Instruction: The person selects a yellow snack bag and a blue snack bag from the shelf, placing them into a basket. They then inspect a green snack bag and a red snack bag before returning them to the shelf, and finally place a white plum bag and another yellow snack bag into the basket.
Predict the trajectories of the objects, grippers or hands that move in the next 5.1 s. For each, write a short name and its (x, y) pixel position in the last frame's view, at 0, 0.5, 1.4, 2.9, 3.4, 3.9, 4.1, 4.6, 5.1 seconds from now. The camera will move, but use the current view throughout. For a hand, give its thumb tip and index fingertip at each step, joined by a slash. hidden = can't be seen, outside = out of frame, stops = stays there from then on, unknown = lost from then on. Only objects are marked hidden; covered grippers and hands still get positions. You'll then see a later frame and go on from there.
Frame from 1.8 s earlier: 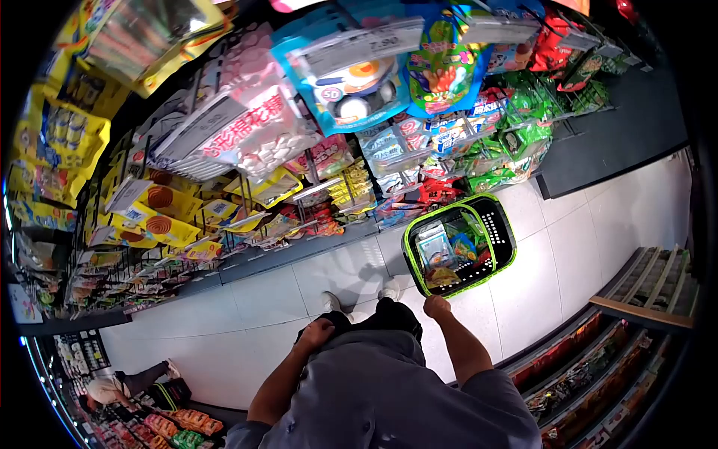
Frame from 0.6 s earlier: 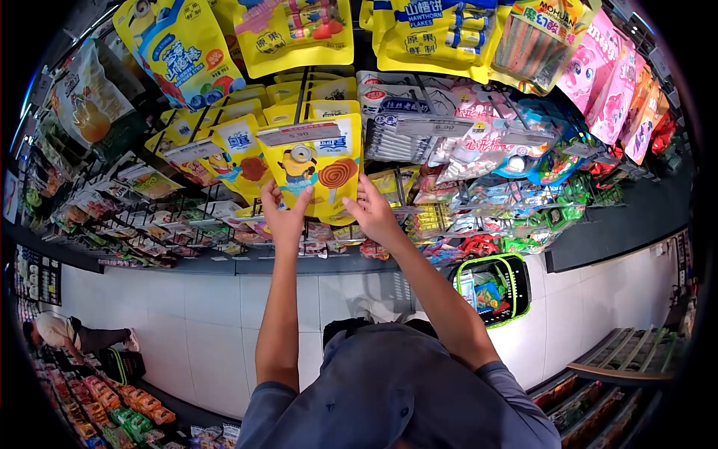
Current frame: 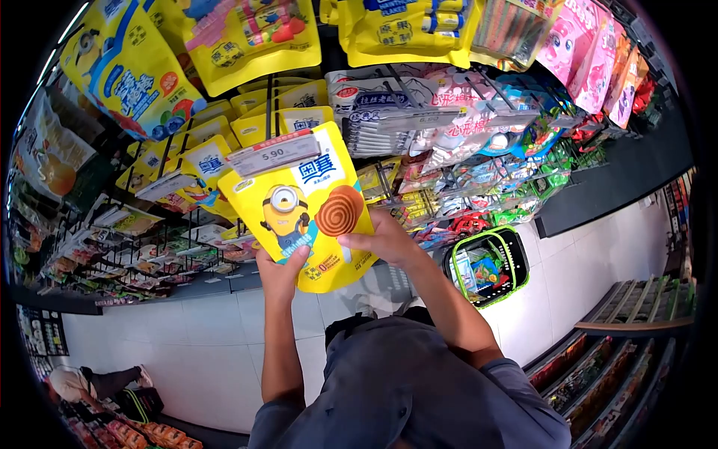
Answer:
yellow Minion lollipop snack bag: (303, 210) (330, 264) (431, 312) (454, 293) (448, 297) stops
blue and cream candy bag: (510, 175) (510, 175) (510, 175) (510, 175) (510, 175) (511, 176) (509, 180) (524, 203) (513, 270)
left hand: (305, 246)/(295, 231) (338, 266)/(336, 254) (502, 296)/(506, 292) (481, 316)/(476, 315) (504, 240)/(498, 232) (523, 187)/(510, 175) (517, 186)/(509, 177) (534, 201)/(528, 195) (517, 271)/(514, 259)
right hand: (341, 240)/(334, 221) (386, 289)/(378, 271) (518, 301)/(514, 299) (500, 288)/(498, 288) (524, 226)/(521, 223) (529, 181)/(531, 174) (527, 182)/(527, 175) (541, 201)/(537, 201) (528, 273)/(527, 268)

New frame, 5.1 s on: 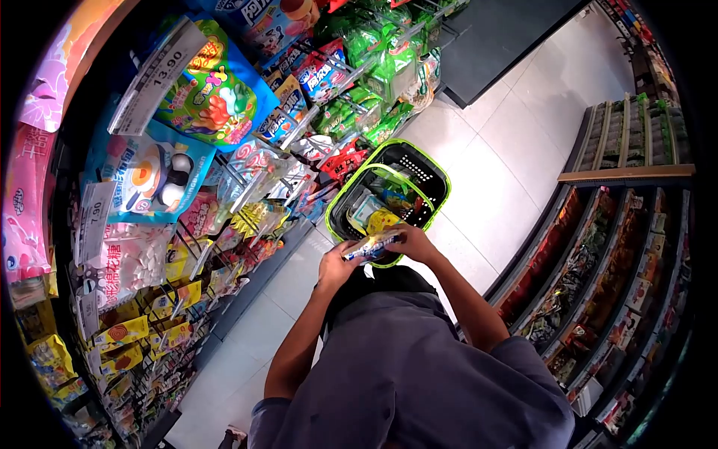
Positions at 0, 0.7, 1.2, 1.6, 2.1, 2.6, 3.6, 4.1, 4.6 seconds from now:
blue and cream candy bag: (371, 246) (376, 260) (362, 214) (370, 217) stops
black and green shopping basket: (388, 200) (388, 200) (388, 200) (388, 200) (387, 204) (383, 215) (342, 264) (309, 289) (297, 309)
left hand: (362, 260)/(354, 243) (369, 283)/(361, 269) (336, 323)/(333, 323) (340, 322)/(338, 322) (345, 328)/(341, 327) (314, 356)/(314, 354) (282, 392)/(285, 390) (264, 394)/(266, 393) (232, 393)/(235, 392)
right hand: (388, 246)/(391, 232) (385, 261)/(385, 259) (376, 224)/(376, 223) (388, 252)/(388, 250) (366, 263)/(366, 251) (361, 263)/(369, 258) (330, 303)/(338, 292) (300, 333)/(308, 327) (285, 351)/(293, 344)

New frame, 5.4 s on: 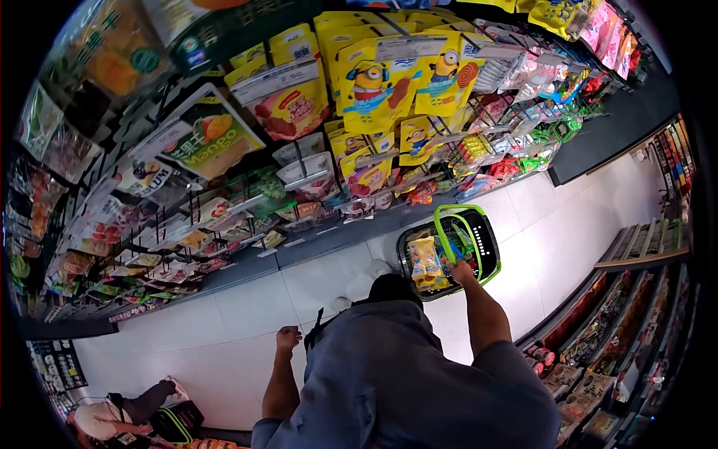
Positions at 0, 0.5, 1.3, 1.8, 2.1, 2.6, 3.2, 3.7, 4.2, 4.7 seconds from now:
black and green shopping basket: (448, 254) (422, 262) (422, 267) (419, 269) (413, 267) (408, 262) (409, 258) (409, 257) stops
left hand: (295, 327)/(297, 327) (291, 341)/(293, 341) (293, 340)/(295, 341) (293, 335)/(295, 338) (294, 336)/(297, 337) (295, 341)/(297, 342) unknown
right hand: (447, 262)/(455, 262) (415, 278)/(424, 275) (403, 286)/(413, 286) (394, 293)/(402, 291) (390, 296)/(397, 294) (384, 295)/(393, 291) (380, 294)/(388, 287) (373, 301)/(382, 295) (377, 295)/(381, 293) (403, 293)/(405, 297)

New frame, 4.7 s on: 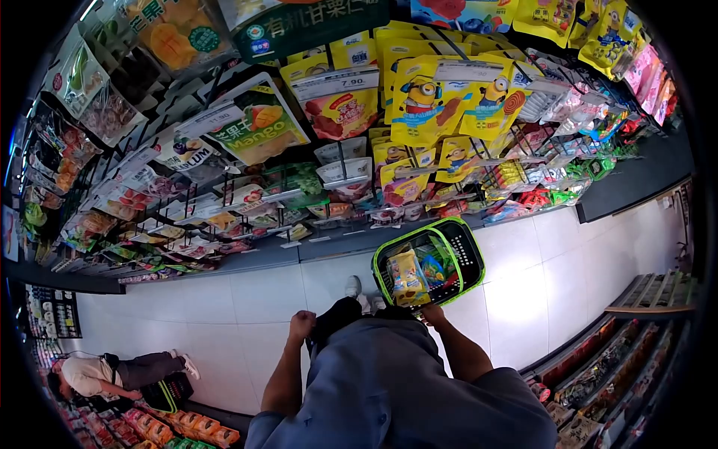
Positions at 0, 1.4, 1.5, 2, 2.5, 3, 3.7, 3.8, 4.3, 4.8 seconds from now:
white pouch with red fruit picture: (347, 180) (352, 207) (353, 212) (366, 284) (392, 307) (418, 280) (418, 271) stops
left hand: (312, 313)/(314, 317) (326, 185)/(333, 188) (326, 187)/(332, 191) (352, 271)/(353, 271) (398, 298)/(400, 294) (338, 333)/(339, 335) (381, 320)/(379, 321) (378, 317)/(376, 318) (357, 308)/(358, 308) (330, 292)/(333, 291)
right hand: (419, 306)/(419, 310) (353, 197)/(369, 188) (355, 204)/(367, 200) (379, 283)/(384, 276) (416, 307)/(415, 307) (436, 282)/(434, 282) (442, 318)/(440, 320) (445, 320)/(443, 321) (446, 313)/(445, 314) (433, 303)/(434, 303)

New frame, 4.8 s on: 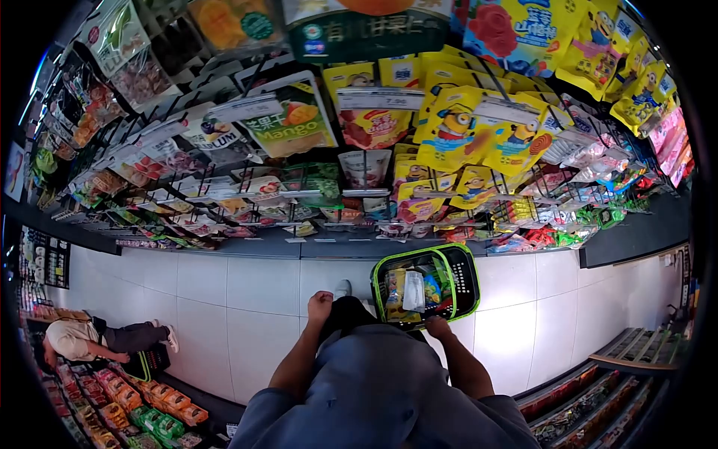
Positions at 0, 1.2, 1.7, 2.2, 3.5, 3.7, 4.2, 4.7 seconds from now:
cream plum snack bag with red lettering: (265, 191) (267, 206) (269, 242) (342, 292) (393, 304) (399, 302) (403, 288) (403, 288)
left hand: (328, 295)/(330, 294) (249, 205)/(251, 201) (248, 237)/(251, 232) (324, 289)/(327, 281) (338, 344)/(329, 347) (334, 354)/(327, 358) (366, 291)/(361, 294) (387, 286)/(383, 287)
right hand: (425, 323)/(426, 323) (274, 219)/(292, 200) (276, 239)/(287, 240) (353, 297)/(358, 287) (415, 307)/(413, 304) (420, 310)/(419, 308) (448, 338)/(446, 338) (445, 338)/(444, 337)

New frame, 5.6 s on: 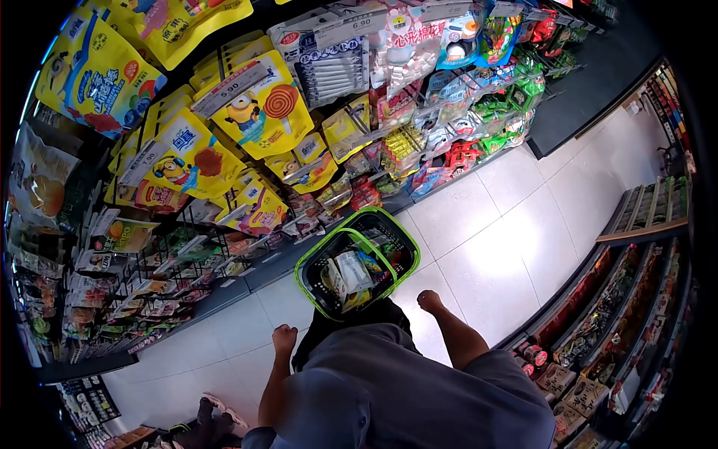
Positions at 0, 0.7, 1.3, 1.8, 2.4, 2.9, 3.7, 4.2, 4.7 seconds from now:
left hand: (293, 329)/(290, 334) (301, 287)/(297, 292) (319, 288)/(315, 292) (319, 284)/(315, 287) (334, 247)/(329, 250) (341, 249)/(338, 253) (441, 222)/(435, 225) (401, 243)/(396, 248) (393, 249)/(388, 254)
right hand: (419, 299)/(421, 302) (407, 305)/(407, 305) (428, 308)/(427, 309) (434, 303)/(431, 307) (439, 279)/(439, 279) (453, 269)/(454, 269) (510, 251)/(507, 254) (503, 257)/(501, 259) (494, 250)/(493, 251)

